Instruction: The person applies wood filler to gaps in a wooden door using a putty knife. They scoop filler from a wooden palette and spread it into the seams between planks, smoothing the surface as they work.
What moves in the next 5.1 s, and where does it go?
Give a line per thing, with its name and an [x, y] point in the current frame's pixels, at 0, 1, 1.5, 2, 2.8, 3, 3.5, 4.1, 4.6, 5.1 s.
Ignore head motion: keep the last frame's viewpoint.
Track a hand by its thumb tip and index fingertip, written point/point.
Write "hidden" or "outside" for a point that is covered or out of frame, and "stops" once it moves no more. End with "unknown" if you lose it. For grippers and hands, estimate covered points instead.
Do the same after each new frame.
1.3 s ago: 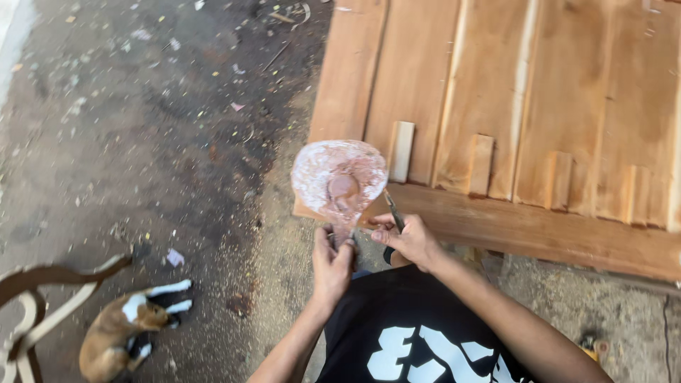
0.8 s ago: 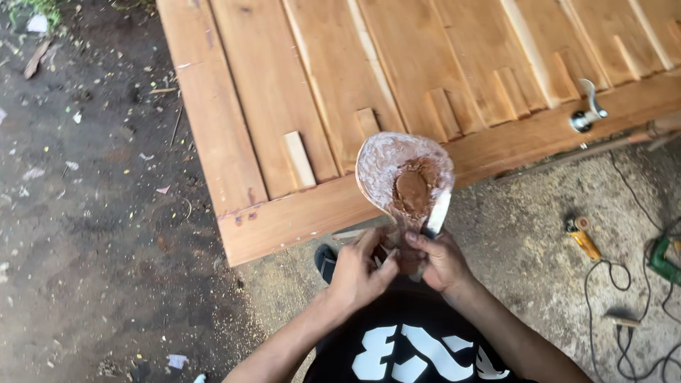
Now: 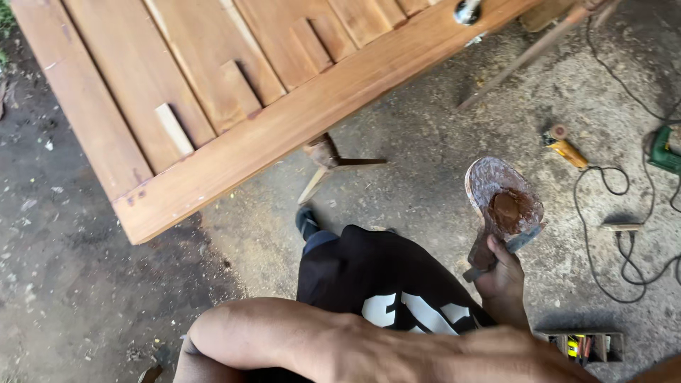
wooden paddle palette with brown filler: [503, 204] [519, 68] [485, 34] [418, 35] [421, 38] [393, 46] [372, 64] [262, 98] [270, 89] [270, 80]
metal putty knife: [517, 243] [547, 112] [520, 99] [511, 79] [491, 70] [486, 63] [470, 59] outside outside [386, 1]
left hand: outside [514, 140]/[497, 150] [482, 105]/[485, 104] [421, 96]/[415, 99] [421, 100]/[416, 100] [402, 101]/[396, 98] [387, 113]/[383, 115] [311, 108]/[295, 117] [316, 105]/[306, 114] [313, 98]/[301, 106]
right hand: [492, 235]/[486, 225] [516, 129]/[509, 130] [488, 122]/[490, 117] [508, 91]/[509, 76] [500, 82]/[499, 70] [498, 75]/[495, 59] [482, 71]/[464, 58] outside outside [395, 2]/[380, 2]

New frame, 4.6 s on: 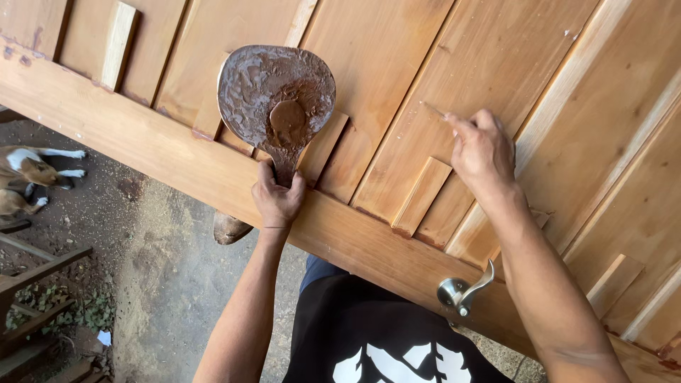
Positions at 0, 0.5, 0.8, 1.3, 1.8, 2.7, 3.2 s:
wooden paddle palette with brown filler: [279, 104] [286, 98] [284, 100] [404, 245] [464, 300] [565, 302] [629, 343]
metal putty knife: [443, 115] [445, 181] [432, 263] [425, 337] [448, 379] outside outside
left hand: [297, 166]/[280, 162] [302, 158]/[283, 151] [294, 158]/[281, 151] [364, 311]/[369, 283] [395, 360]/[408, 331] [503, 321]/[506, 311] [593, 330]/[623, 318]
right hand: [451, 134]/[440, 119] [449, 192]/[441, 174] [436, 282]/[435, 261] [419, 358]/[432, 346] outside outside outside

